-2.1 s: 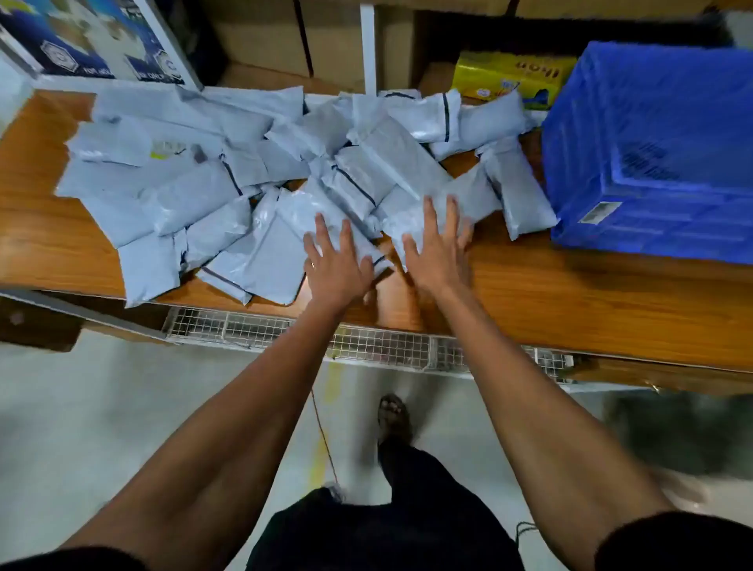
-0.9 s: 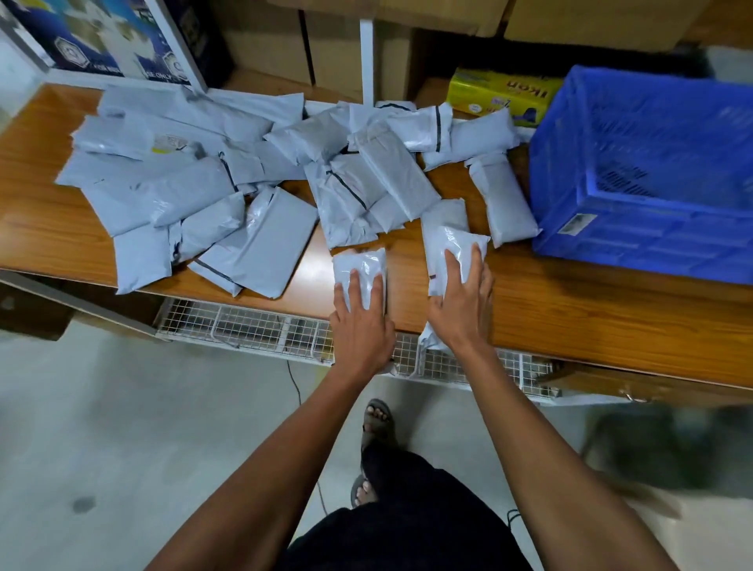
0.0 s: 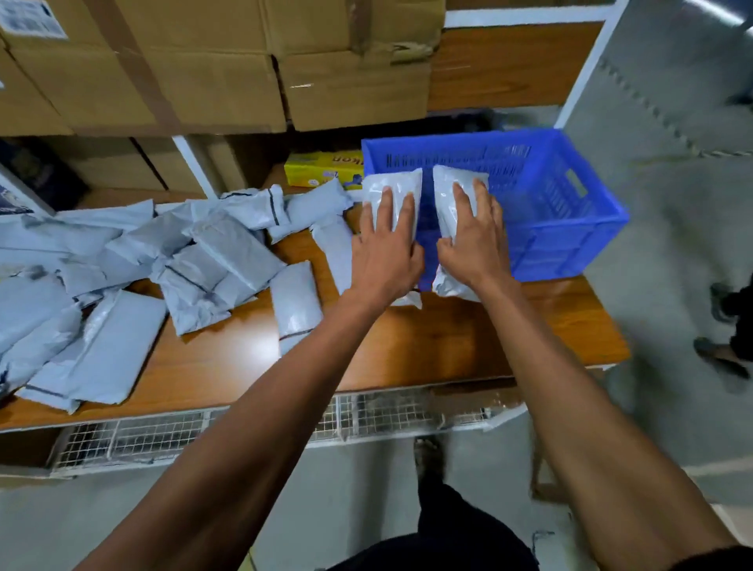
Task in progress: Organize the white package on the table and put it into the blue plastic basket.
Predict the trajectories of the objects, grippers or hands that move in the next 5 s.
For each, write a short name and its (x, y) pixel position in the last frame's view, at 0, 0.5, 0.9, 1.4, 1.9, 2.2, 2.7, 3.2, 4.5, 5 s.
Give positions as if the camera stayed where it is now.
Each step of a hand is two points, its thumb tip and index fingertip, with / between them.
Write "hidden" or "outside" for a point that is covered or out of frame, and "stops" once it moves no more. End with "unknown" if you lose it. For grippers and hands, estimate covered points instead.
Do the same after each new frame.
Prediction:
white package: (392, 235) (412, 195) (404, 219) (403, 227) (404, 217) stops
white package: (459, 232) (457, 194) (442, 218) (441, 224) (439, 215) stops
white package with black stripe: (296, 306) (296, 306) (296, 306) (296, 306) (296, 306) (296, 306) (305, 294) (296, 302) (390, 291) (486, 178)
white package: (335, 247) (335, 247) (335, 247) (335, 247) (335, 247) (335, 247) (337, 252) (344, 280) (470, 289) (537, 175)
left hand: (414, 243)/(404, 198) (429, 202)/(414, 172) (420, 227)/(405, 200) (414, 229)/(400, 203) (368, 170)/(358, 160) (294, 240)/(287, 233) (320, 286)/(304, 260) (313, 291)/(298, 265) (410, 280)/(383, 243) (502, 174)/(489, 138)
right hand: (447, 246)/(461, 190) (444, 203)/(446, 168) (428, 223)/(423, 192) (426, 220)/(427, 202) (387, 174)/(386, 174) (309, 217)/(306, 211) (322, 264)/(328, 249) (317, 291)/(320, 252) (442, 286)/(439, 236) (518, 164)/(523, 129)

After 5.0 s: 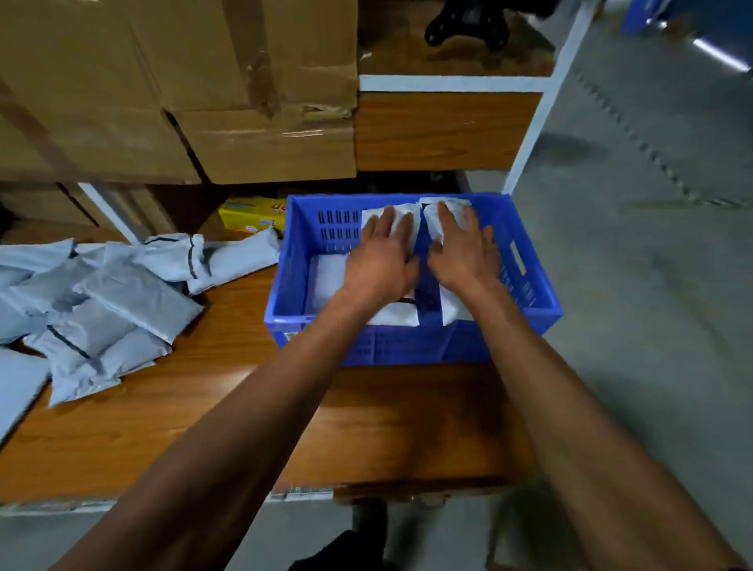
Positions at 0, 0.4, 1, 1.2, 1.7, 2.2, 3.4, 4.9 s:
white package with black stripe: (392, 261) (412, 279) (415, 295) (414, 282) stops
white package: (453, 259) (459, 278) (462, 296) (457, 286) stops
white package with black stripe: (82, 332) (82, 332) (82, 332) (82, 332) (82, 332) (82, 332) (100, 340) (330, 272)
white package: (141, 299) (141, 299) (141, 299) (141, 299) (141, 299) (141, 299) (176, 325) (373, 276)
left hand: (413, 256)/(404, 214) (431, 273)/(421, 245) (439, 310)/(429, 269) (432, 291)/(423, 258) (318, 316)/(314, 298) (127, 370)/(119, 354) (143, 334)/(125, 301) (351, 259)/(338, 233)
right hand: (437, 242)/(445, 204) (444, 266)/(447, 243) (444, 302)/(447, 262) (448, 281)/(450, 253) (340, 304)/(336, 293) (169, 347)/(167, 330) (159, 342)/(152, 305) (361, 264)/(375, 236)

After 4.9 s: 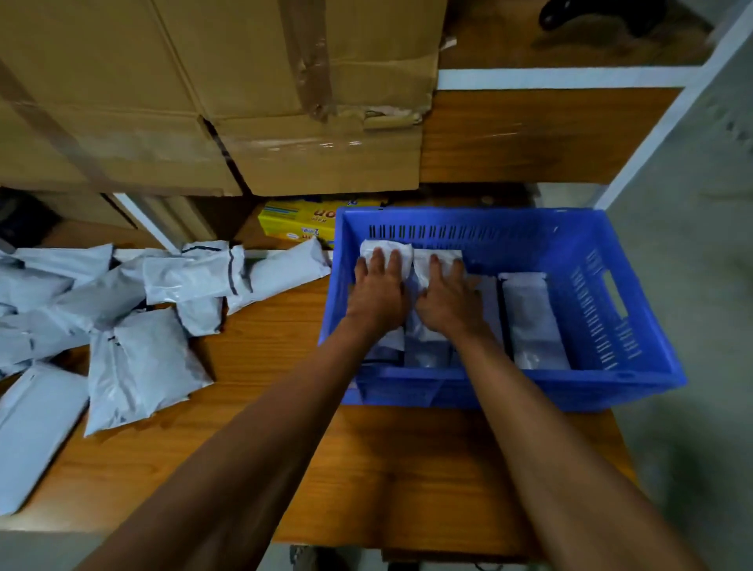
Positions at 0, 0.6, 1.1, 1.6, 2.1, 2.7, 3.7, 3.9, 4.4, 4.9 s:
white package with black stripe: (384, 300) (378, 316) (374, 309) stops
white package with black stripe: (112, 371) (112, 371) (112, 371) (112, 371) (118, 371) (151, 376) (193, 422) (186, 453) (165, 344) (416, 308)
white package: (162, 356) (162, 356) (162, 356) (162, 356) (165, 347) (234, 364) (272, 393) (277, 418) (271, 319) (520, 295)
left hand: (408, 285)/(392, 252) (403, 328)/(394, 286) (392, 293)/(379, 263) (190, 342)/(185, 323) (133, 386)/(120, 362) (180, 383)/(152, 349) (219, 412)/(211, 376) (216, 443)/(213, 404) (203, 333)/(187, 290) (457, 298)/(441, 255)
right hand: (419, 292)/(437, 257) (408, 317)/(417, 280) (407, 285)/(408, 262) (214, 316)/(218, 301) (138, 381)/(133, 344) (203, 388)/(206, 346) (242, 405)/(238, 360) (246, 428)/(246, 385) (234, 317)/(234, 263) (486, 285)/(505, 244)

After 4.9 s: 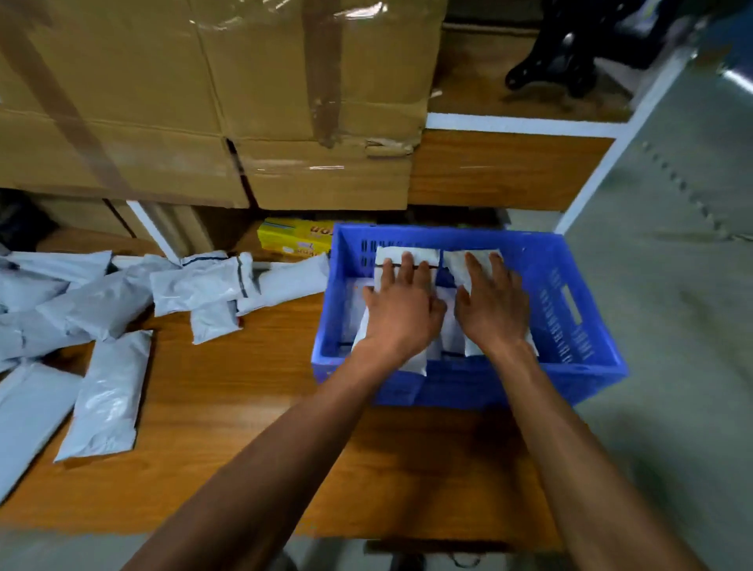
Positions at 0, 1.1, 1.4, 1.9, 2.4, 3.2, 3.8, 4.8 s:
white package with black stripe: (400, 308) (456, 328) (457, 318) stops
white package: (488, 300) (509, 329) (506, 319) stops
white package: (108, 394) (108, 394) (108, 394) (108, 394) (108, 394) (149, 388) (147, 403) (171, 449)
white package with black stripe: (202, 285) (202, 285) (202, 285) (202, 285) (202, 285) (185, 308) (190, 360) (236, 404)
left hand: (435, 300)/(421, 264) (473, 330)/(463, 297) (467, 313)/(455, 290) (292, 337)/(289, 318) (137, 407)/(132, 388) (155, 360)/(130, 351) (160, 372)/(135, 350) (177, 434)/(166, 385)
right hand: (460, 291)/(475, 256) (487, 326)/(496, 293) (489, 309)/(495, 281) (331, 328)/(330, 312) (185, 369)/(190, 348) (160, 328)/(185, 291) (166, 373)/(159, 338) (216, 408)/(212, 360)

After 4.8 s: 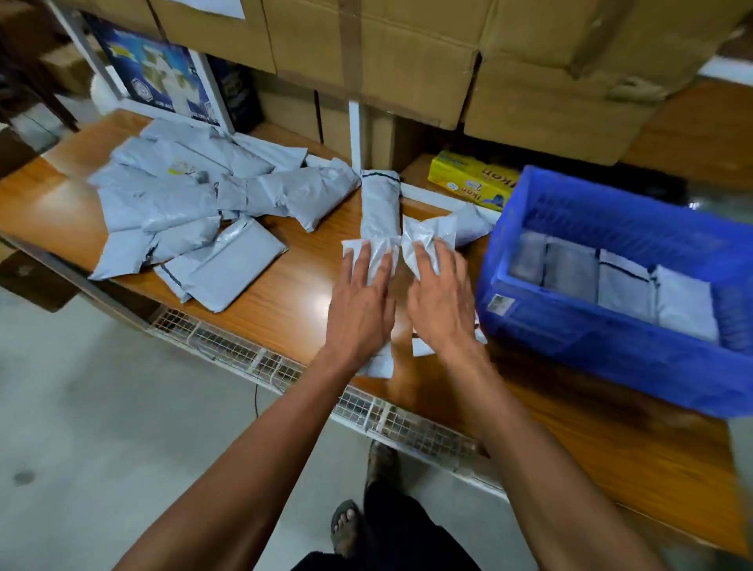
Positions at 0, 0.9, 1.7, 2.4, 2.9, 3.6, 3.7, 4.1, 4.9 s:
white package: (371, 306) (533, 257) (522, 265) (535, 254) stops
white package with black stripe: (438, 286) (590, 270) (576, 279) (576, 271) stops
white package with black stripe: (380, 206) (380, 206) (380, 206) (380, 206) (371, 223) (369, 271) (366, 278) (414, 202) (634, 270)
white package: (466, 224) (466, 224) (466, 224) (466, 224) (431, 244) (425, 274) (421, 282) (472, 211) (712, 293)
left hand: (390, 292)/(388, 253) (570, 239)/(557, 217) (542, 270)/(542, 239) (415, 213)/(412, 198) (378, 249)/(377, 235) (381, 283)/(386, 247) (378, 285)/(384, 251) (431, 210)/(433, 167) (673, 279)/(654, 245)
right hand: (420, 284)/(424, 246) (578, 251)/(592, 235) (550, 275)/(564, 250) (442, 215)/(445, 200) (400, 248)/(410, 248) (402, 279)/(423, 241) (401, 283)/(419, 247) (454, 212)/(471, 163) (693, 288)/(719, 254)

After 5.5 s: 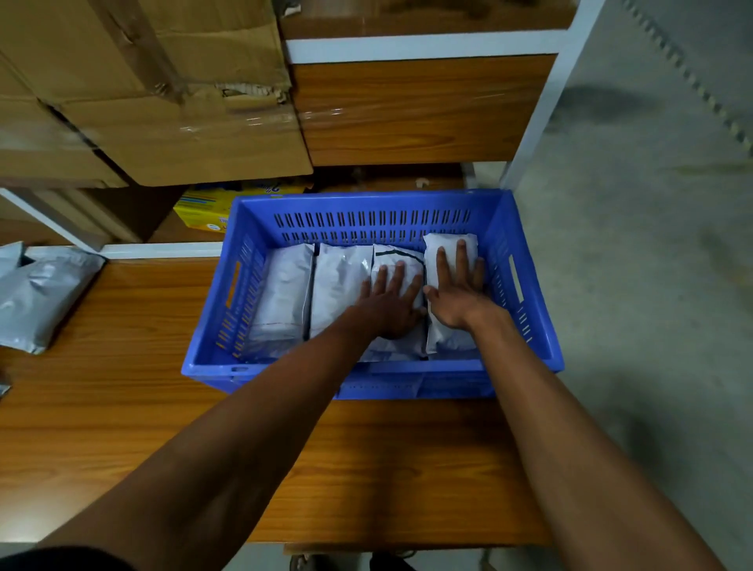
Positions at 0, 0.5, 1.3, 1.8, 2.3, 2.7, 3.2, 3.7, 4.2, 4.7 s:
flat white package: outside outside outside outside (16, 410) (34, 457) (28, 458) (197, 321) (285, 294) (283, 295)
white package: (47, 299) (47, 299) (47, 299) (53, 298) (98, 327) (98, 401) (126, 406) (320, 294) (349, 287) (340, 294)
left hand: (426, 307)/(419, 270) (274, 302)/(276, 274) outside (6, 397)/outside (30, 381)/(1, 358) (39, 427)/(32, 406) (36, 442)/(29, 395) (223, 300)/(210, 254) (307, 275)/(289, 245) (304, 294)/(285, 259)
right hand: (426, 286)/(442, 251) (300, 302)/(305, 288) outside (4, 336)/(23, 314) (55, 344)/(60, 305) (47, 420)/(64, 383) (69, 435)/(72, 385) (268, 293)/(281, 249) (321, 270)/(335, 245) (305, 292)/(319, 257)

